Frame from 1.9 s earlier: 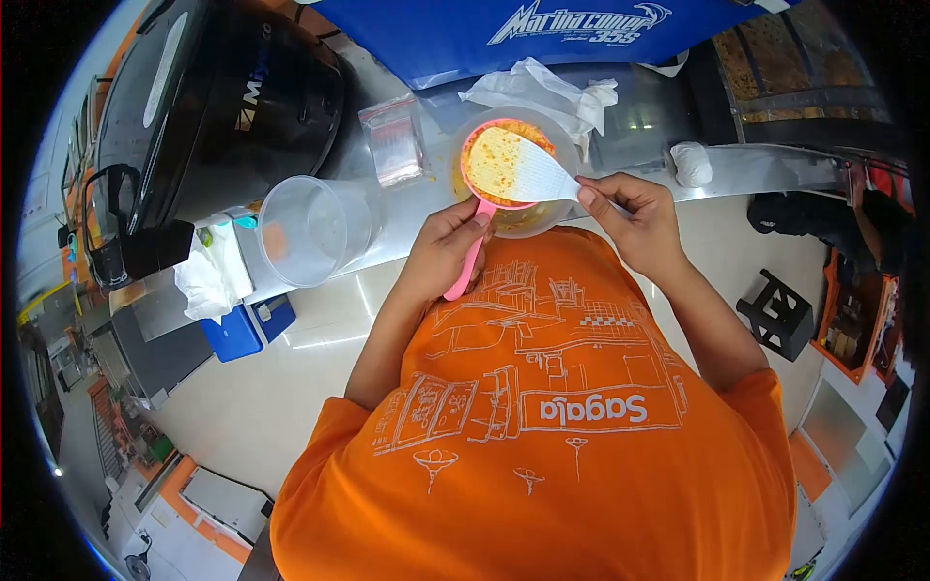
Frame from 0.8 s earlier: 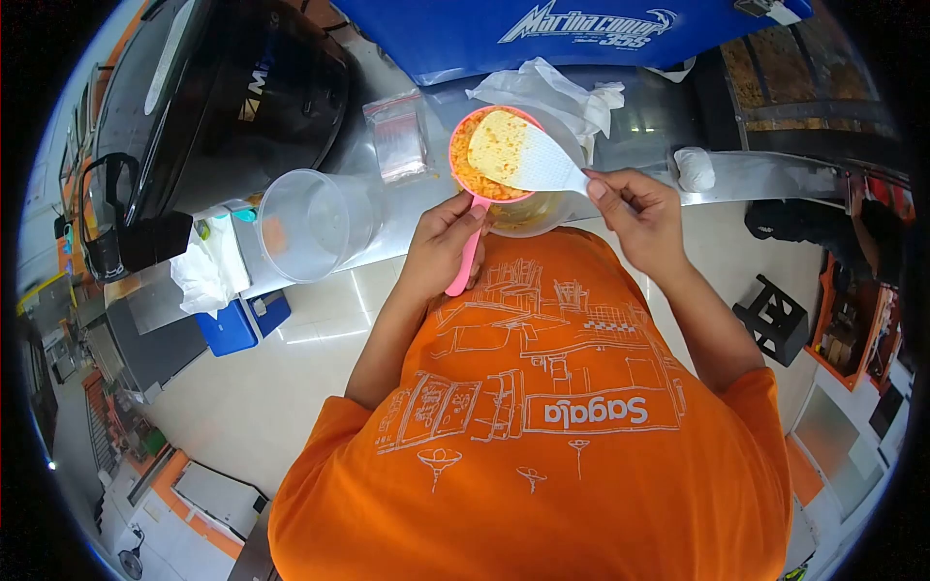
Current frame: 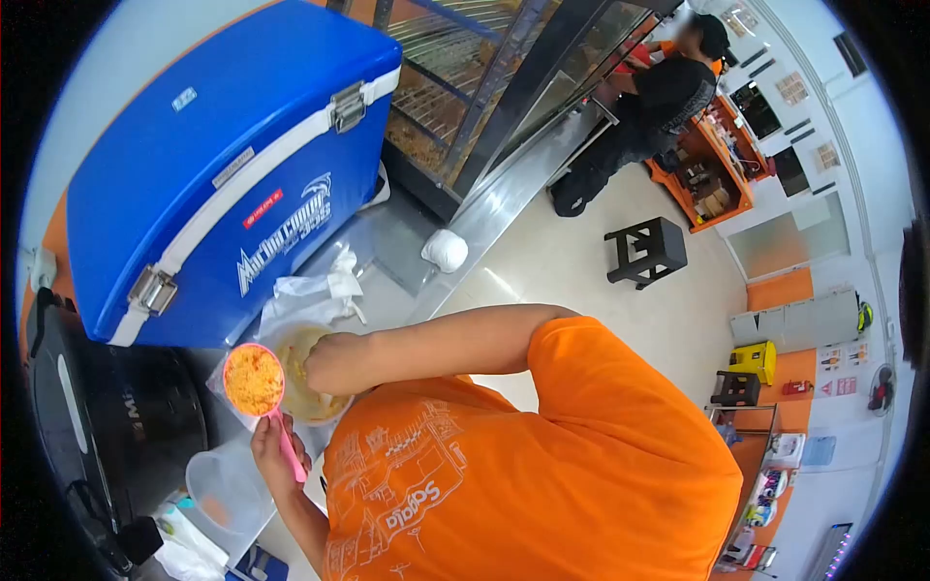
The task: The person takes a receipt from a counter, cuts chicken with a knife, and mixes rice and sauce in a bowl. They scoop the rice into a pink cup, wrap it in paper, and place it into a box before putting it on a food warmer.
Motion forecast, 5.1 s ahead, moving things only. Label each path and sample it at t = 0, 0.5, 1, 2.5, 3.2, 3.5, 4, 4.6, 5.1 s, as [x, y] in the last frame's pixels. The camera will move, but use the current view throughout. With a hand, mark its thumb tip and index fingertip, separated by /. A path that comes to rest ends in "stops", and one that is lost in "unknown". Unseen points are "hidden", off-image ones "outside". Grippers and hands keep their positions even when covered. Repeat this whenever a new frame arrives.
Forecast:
pink measuring cup: [256, 383] [256, 382] [259, 377] [262, 380] [269, 375] [273, 370] [276, 380] [287, 383] [269, 386]
white rice paddle: [321, 370] [323, 378] [313, 345] [322, 371] [304, 313] [296, 305] [302, 353] [298, 353] [324, 285]
portion of orange seasoned rice: [253, 378] [253, 376] [255, 373] [257, 376] [265, 371] [268, 366] [269, 368] [279, 374] [264, 383]
left hand: [269, 417]/[279, 417] [272, 417]/[281, 416] [274, 415]/[284, 412] [276, 416]/[288, 410] [279, 416]/[290, 409] [283, 410]/[293, 405] [286, 412]/[296, 403] [299, 414]/[310, 409] [288, 423]/[298, 417]
right hand: [340, 384]/[337, 377] [335, 362]/[335, 358] [332, 342]/[327, 342] [312, 355]/[320, 355] [336, 329]/[327, 313] [330, 345]/[317, 329] [326, 350]/[330, 349] [326, 354]/[327, 353] [366, 297]/[364, 302]

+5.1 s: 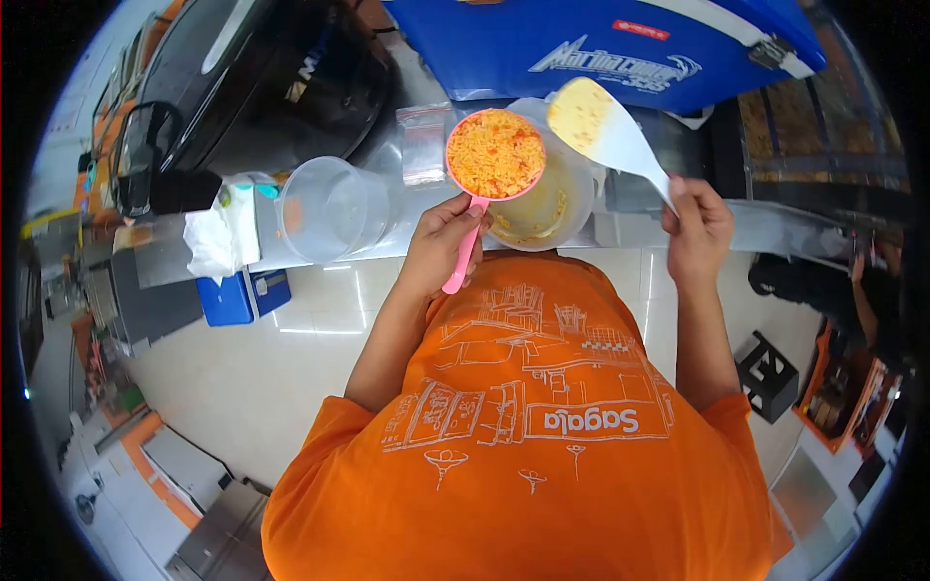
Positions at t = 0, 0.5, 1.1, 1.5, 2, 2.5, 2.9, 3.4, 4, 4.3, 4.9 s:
pink measuring cup: [494, 160] [452, 221] [324, 330] [240, 253] [232, 216] [238, 217] [234, 220] [298, 254] [545, 202] [532, 186] [532, 186]
white rice paddle: [610, 135] [534, 191] [534, 191] [534, 191] hidden hidden hidden hidden hidden hidden hidden
portion of orange seasoned rice: [496, 153] [449, 221] [303, 350] [220, 270] hidden hidden hidden [219, 224] stops
left hand: [478, 206]/[490, 210] [456, 298]/[462, 274] [309, 425]/[278, 401] [257, 418]/[251, 402] [181, 362]/[183, 353] [204, 272]/[204, 268] [204, 280]/[203, 268] [199, 270]/[194, 254] [190, 253]/[188, 249] [189, 250]/[185, 246] [194, 260]/[195, 254]
right hand: [668, 186]/[657, 187] [581, 222]/[577, 205] [315, 384]/[307, 388] [227, 295]/[224, 299] [212, 234]/[203, 221] [213, 232]/[204, 221] [207, 237]/[195, 225] [246, 291]/[245, 282] [465, 234]/[493, 219] [390, 189]/[399, 161] [216, 251]/[213, 246]

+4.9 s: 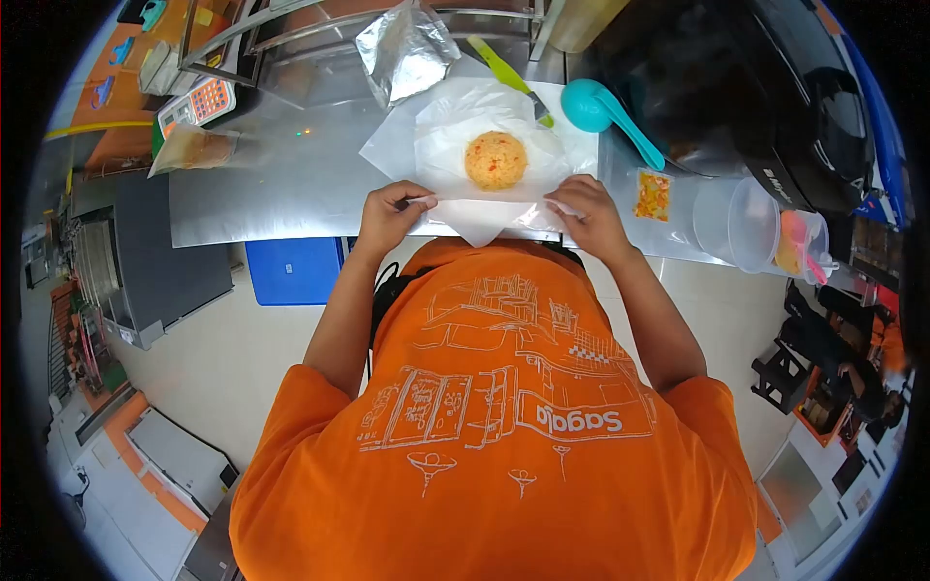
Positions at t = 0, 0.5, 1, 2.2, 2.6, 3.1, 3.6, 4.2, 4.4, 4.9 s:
white wrapping paper: [491, 157] [492, 168] [486, 163] [504, 178] [507, 177] [505, 173] [490, 175] stops
left hand: [430, 205]/[433, 195] [426, 145]/[426, 153] [464, 130]/[451, 78] [473, 183]/[488, 166] [476, 188]/[492, 166] [473, 185]/[490, 167] [450, 175]/[448, 167] [445, 164]/[446, 158] [436, 170]/[447, 164] [443, 184]/[450, 177]
right hand: [555, 206]/[551, 196] [563, 154]/[567, 174] [514, 115]/[531, 82] [541, 195]/[529, 176] [535, 173]/[533, 152] [537, 173]/[536, 162] [538, 180]/[537, 164] stops

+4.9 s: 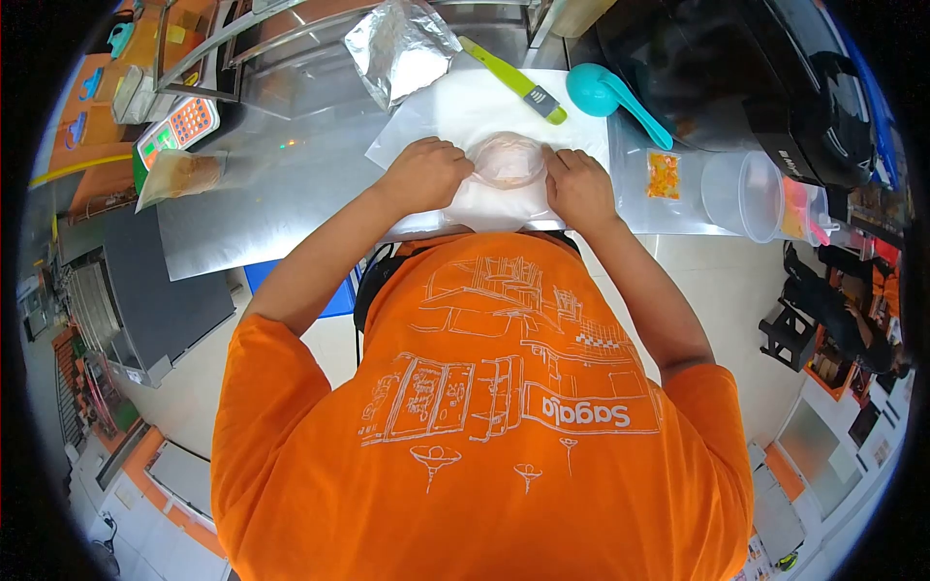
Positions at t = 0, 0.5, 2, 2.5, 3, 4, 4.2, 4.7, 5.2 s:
white wrapping paper: [509, 166] [504, 163] [494, 147] [529, 145] [533, 159] [673, 290] [722, 339] [758, 375] [811, 323]
left hand: [459, 183]/[465, 174] [469, 165]/[481, 147] [465, 149]/[482, 114] [500, 144]/[507, 111] [509, 148]/[508, 149] [684, 302]/[679, 288] [744, 328]/[741, 319] [770, 392]/[771, 373] [826, 310]/[819, 299]
right hand: [553, 175]/[549, 151] [546, 163]/[538, 142] [535, 152]/[529, 133] [564, 139]/[549, 128] [558, 136]/[546, 125] [724, 308]/[713, 285] [755, 362]/[750, 340] [777, 391]/[775, 385] [827, 328]/[824, 328]

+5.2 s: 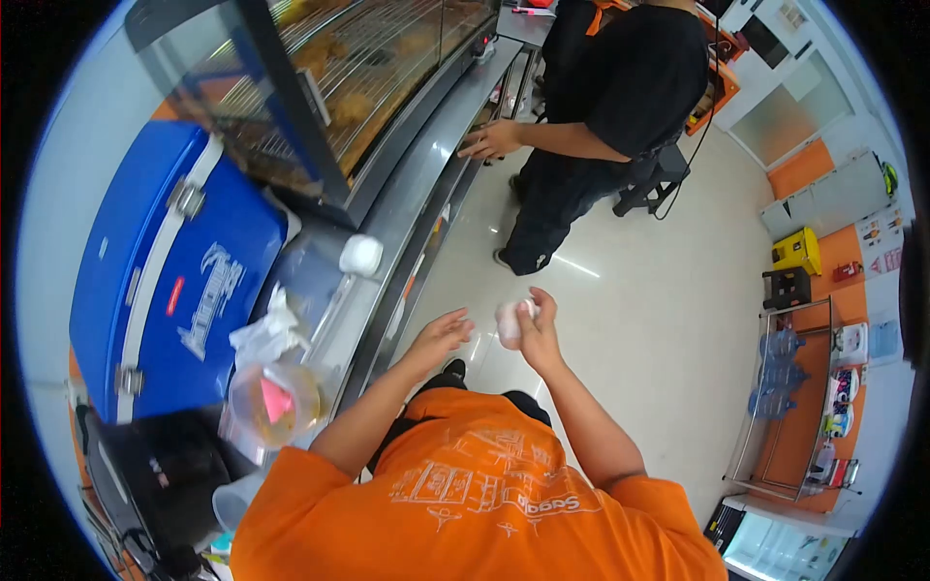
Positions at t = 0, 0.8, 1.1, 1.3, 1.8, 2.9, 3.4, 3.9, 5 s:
white wrapping paper: [513, 324] [415, 166] stops
orange and blue takeaway box: hidden hidden hidden [424, 132] [424, 132] [420, 143] [423, 141] [444, 143] [473, 133]
left hand: [468, 324]/[465, 310] [494, 296]/[479, 308] [488, 259]/[490, 262] [454, 197]/[459, 205] [411, 151]/[418, 154] [409, 164]/[397, 166] [399, 158]/[400, 152] [424, 156]/[409, 166] [466, 143]/[459, 127]
right hand: [521, 304]/[534, 288] [487, 168]/[487, 163] [559, 281]/[570, 272] [561, 281]/[570, 271] [567, 279]/[574, 270] [561, 279]/[569, 269] [563, 280]/[571, 271] [440, 150]/[443, 152] [466, 147]/[466, 150]

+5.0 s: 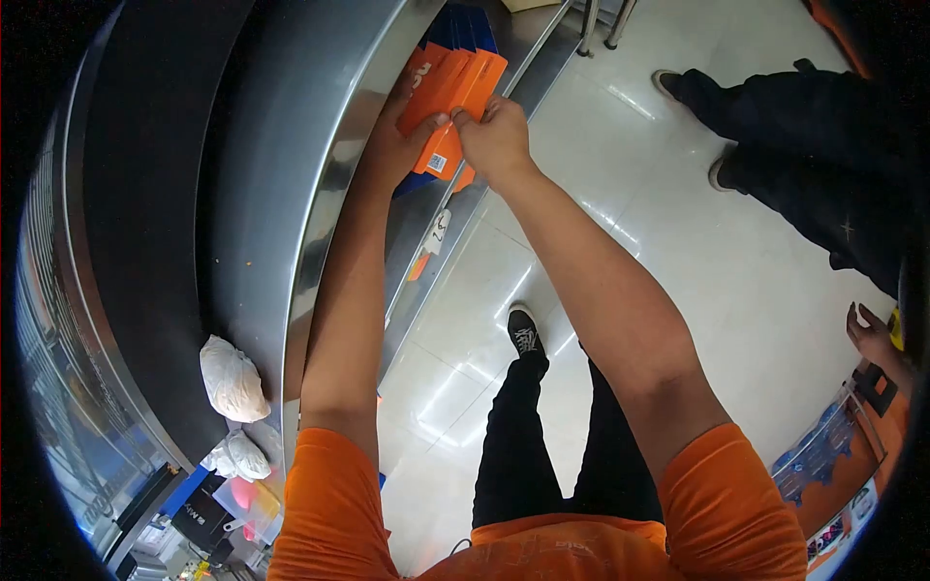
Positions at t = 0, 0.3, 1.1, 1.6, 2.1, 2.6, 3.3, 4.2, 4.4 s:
orange and blue takeaway box: [448, 105] [482, 125] hidden hidden outside hidden hidden [580, 485] hidden
orange and blue takeaway box: [474, 110] [530, 132] [554, 157] [568, 174] [568, 174] [568, 174] [609, 161] hidden hidden
left hand: [448, 114]/[425, 62] [394, 78]/[369, 55] [287, 561]/outside unknown
right hand: [458, 112]/[464, 114] [522, 138]/[523, 132] outside unknown

